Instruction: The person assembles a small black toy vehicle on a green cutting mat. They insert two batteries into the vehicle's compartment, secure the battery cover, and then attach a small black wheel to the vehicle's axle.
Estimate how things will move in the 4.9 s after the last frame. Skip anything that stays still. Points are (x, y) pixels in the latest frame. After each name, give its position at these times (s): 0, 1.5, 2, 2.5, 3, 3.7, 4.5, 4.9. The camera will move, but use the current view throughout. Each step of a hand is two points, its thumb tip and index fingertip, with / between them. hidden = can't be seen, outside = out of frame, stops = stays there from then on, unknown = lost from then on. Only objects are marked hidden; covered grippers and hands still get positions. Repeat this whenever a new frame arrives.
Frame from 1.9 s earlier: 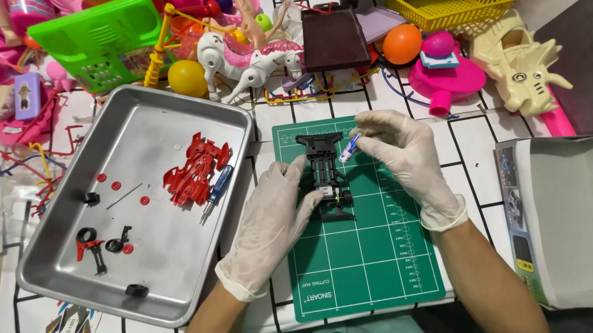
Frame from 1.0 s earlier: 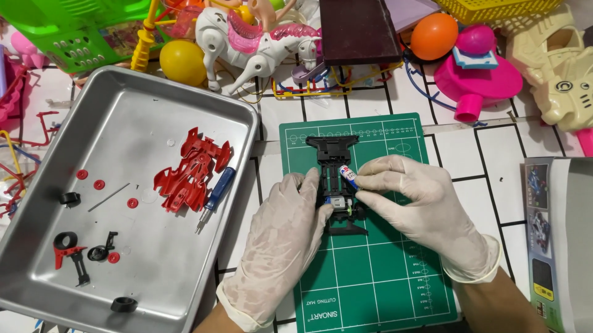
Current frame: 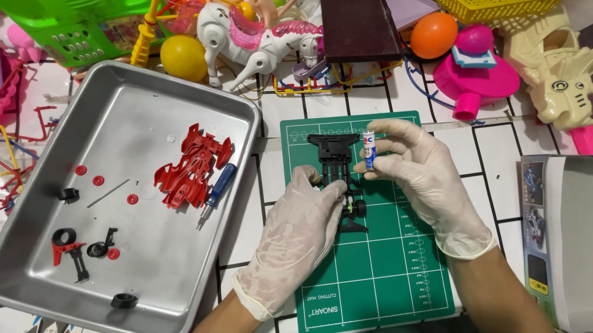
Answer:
blue and white AA battery: (369, 151) (353, 168) (344, 171) (341, 175) stops
left hand: (343, 200)/(341, 182) (339, 204)/(328, 183) (338, 208)/(329, 189) (339, 207)/(329, 191) (343, 208)/(327, 186) (339, 207)/(324, 184) (340, 201)/(324, 173) (320, 171)/(330, 150)
right hand: (373, 161)/(368, 128) (360, 184)/(358, 173) (347, 186)/(336, 175) (345, 189)/(329, 179) (353, 188)/(337, 157) (348, 188)/(339, 147) (350, 181)/(344, 173) (357, 179)/(354, 167)

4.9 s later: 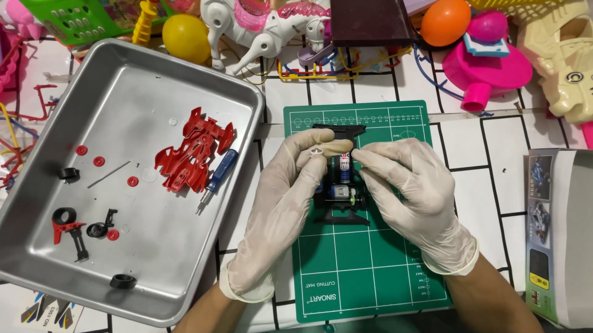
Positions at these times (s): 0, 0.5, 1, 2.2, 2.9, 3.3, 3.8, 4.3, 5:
blue and white AA battery: (317, 156) (337, 178) (376, 146) (356, 163) (332, 175) (331, 176) (328, 175) (327, 173) (329, 166)
left hand: (322, 156)/(333, 135) (343, 172)/(332, 156) (312, 162)/(318, 141) (335, 211)/(317, 164) (331, 210)/(318, 172) (331, 211)/(318, 172) (331, 211)/(318, 173) (331, 212)/(319, 176) (335, 208)/(318, 177)
right hand: (360, 166)/(357, 153) (343, 210)/(354, 176) (386, 153)/(394, 136) (357, 154)/(359, 137) (329, 183)/(333, 157) (327, 184)/(330, 163) (328, 179)/(329, 168) (331, 178)/(325, 165) (333, 177)/(323, 176)

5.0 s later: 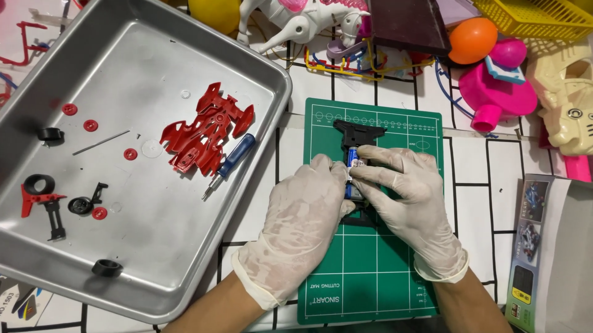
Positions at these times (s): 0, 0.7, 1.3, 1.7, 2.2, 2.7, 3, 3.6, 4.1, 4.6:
black toy car chassis: (357, 172) (358, 172) (364, 174) (380, 175) (382, 186) (391, 196) (391, 199) (397, 205) (395, 202) (391, 197)
blue and white AA battery: (361, 163) (361, 163) (361, 163) (371, 167) (369, 169) (377, 183) (377, 185) (385, 192) (382, 191) (378, 189)
blue and white AA battery: (352, 165) (353, 164) (359, 168) (372, 170) (373, 174) (383, 187) (383, 190) (389, 195) (387, 194) (382, 191)
small silver motor with blue end cap: (353, 191) (353, 191) (353, 191) (361, 192) (361, 207) (366, 218) (366, 220) (370, 227) (370, 224) (368, 219)
left hand: (350, 208)/(336, 174) (349, 209)/(337, 174) (355, 212)/(343, 163) (395, 213)/(372, 177) (408, 194)/(383, 192) (417, 205)/(393, 202) (414, 207)/(392, 203) (420, 217)/(401, 208) (423, 214)/(403, 204) (411, 206)/(395, 201)
right hand: (357, 176)/(349, 173) (363, 177)/(349, 178) (417, 154)/(416, 134) (391, 177)/(412, 132) (393, 187)/(413, 139) (405, 179)/(412, 131) (405, 180)/(404, 136) (409, 182)/(403, 135) (403, 186)/(410, 133) (396, 182)/(412, 133)

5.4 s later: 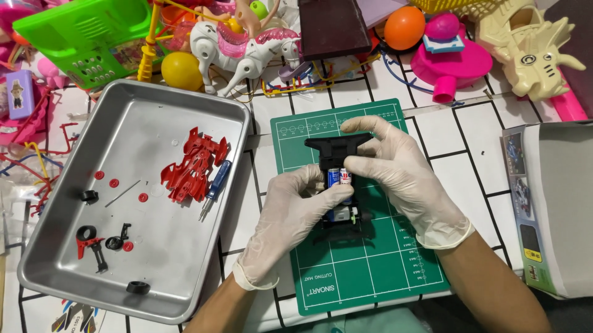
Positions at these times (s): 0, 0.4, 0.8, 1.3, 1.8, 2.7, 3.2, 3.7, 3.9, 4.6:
black toy car chassis: (340, 187) (345, 187) (344, 188) (340, 186) (326, 176) (301, 166) (306, 171) (304, 168) (296, 165) (306, 172)
blue and white AA battery: (346, 181) (351, 183) (349, 184) (346, 181) (330, 167) (303, 152) (306, 155) (302, 151) (295, 147) (306, 155)
blue and white AA battery: (334, 181) (339, 183) (337, 185) (333, 181) (318, 170) (294, 157) (299, 159) (295, 155) (287, 151) (299, 159)
small silver motor with blue end cap: (339, 214) (342, 215) (341, 217) (338, 214) (329, 205) (307, 193) (311, 191) (308, 187) (308, 187) (310, 192)
left hand: (359, 190)/(347, 188) (361, 195)/(350, 189) (356, 191)/(348, 193) (351, 189)/(341, 190) (335, 175)/(325, 178) (310, 157)/(299, 164) (314, 159)/(291, 177) (308, 157)/(297, 168) (303, 153)/(294, 164) (310, 160)/(300, 170)
right hand: (337, 167)/(341, 125) (349, 165)/(344, 129) (349, 164)/(344, 131) (357, 158)/(346, 126) (351, 168)/(341, 132) (313, 213)/(309, 180) (315, 212)/(309, 177) (316, 205)/(298, 177) (324, 199)/(294, 174) (316, 217)/(306, 182)

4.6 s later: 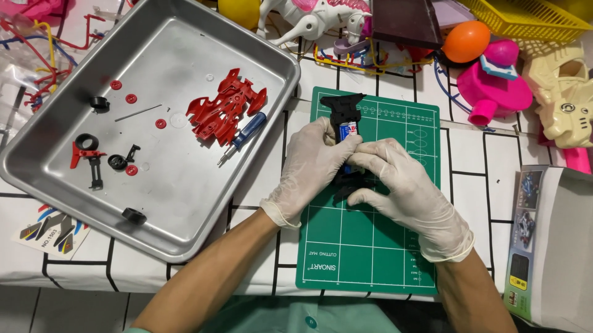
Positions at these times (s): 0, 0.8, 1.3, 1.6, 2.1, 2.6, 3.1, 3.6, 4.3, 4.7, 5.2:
black toy car chassis: (347, 148) (344, 147) (346, 151) (346, 152) (347, 150) (357, 159) (356, 160) (355, 149) stops
blue and white AA battery: (353, 131) (350, 130) (353, 134) (354, 134) (356, 135) (362, 149) (360, 149) stops
blue and white AA battery: (345, 133) (342, 132) (345, 135) (345, 135) (348, 136) (353, 147) (350, 148) stops
small silver motor with blue end cap: (348, 168) (347, 167) (350, 169) (348, 170) (359, 171) (388, 161) (382, 172) (381, 168) (378, 170) (380, 177) (381, 176)
left hand: (358, 137)/(340, 145) (356, 137)/(338, 144) (360, 144)/(342, 148) (358, 143)/(342, 149) (360, 145)/(344, 151) (368, 159)/(344, 152) (365, 160)/(335, 151) (323, 170)/(339, 143) (318, 165)/(330, 163) (317, 169)/(329, 161) (317, 168)/(330, 157)
right hand: (344, 195)/(348, 157) (350, 173)/(347, 158) (351, 181)/(351, 157) (352, 170)/(346, 157) (363, 172)/(358, 164) (387, 166)/(395, 160) (387, 176)/(382, 171) (377, 181)/(348, 172) (369, 170)/(343, 162) (352, 186)/(365, 159) (380, 183)/(348, 179)

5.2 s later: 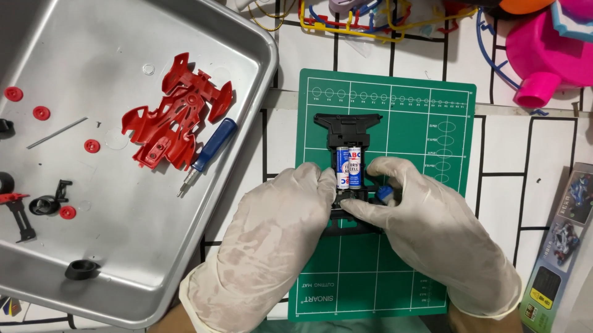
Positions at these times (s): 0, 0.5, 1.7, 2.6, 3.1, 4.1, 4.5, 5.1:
black toy car chassis: (348, 174) (349, 179) (367, 217) stops
blue and white AA battery: (355, 167) (355, 173) hidden hidden (381, 207) stops
blue and white AA battery: (343, 167) (343, 173) hidden hidden (366, 207) stops
small silver motor with blue end cap: (386, 194) (381, 194) (405, 220) (443, 298) (440, 307) (447, 315) stops
left hand: (303, 189)/(320, 176) (301, 195)/(320, 189) (402, 263)/(405, 210) (430, 331)/(459, 299) (413, 323)/(439, 306) outside/(456, 316) outside/(458, 314) outside/(457, 327)
right hand: (384, 203)/(344, 197) (388, 207)/(347, 200) (407, 220)/(443, 197) (450, 277)/(530, 234) (456, 295)/(518, 234) (455, 295)/(530, 242) (459, 297)/(528, 243) (449, 290)/(522, 246)

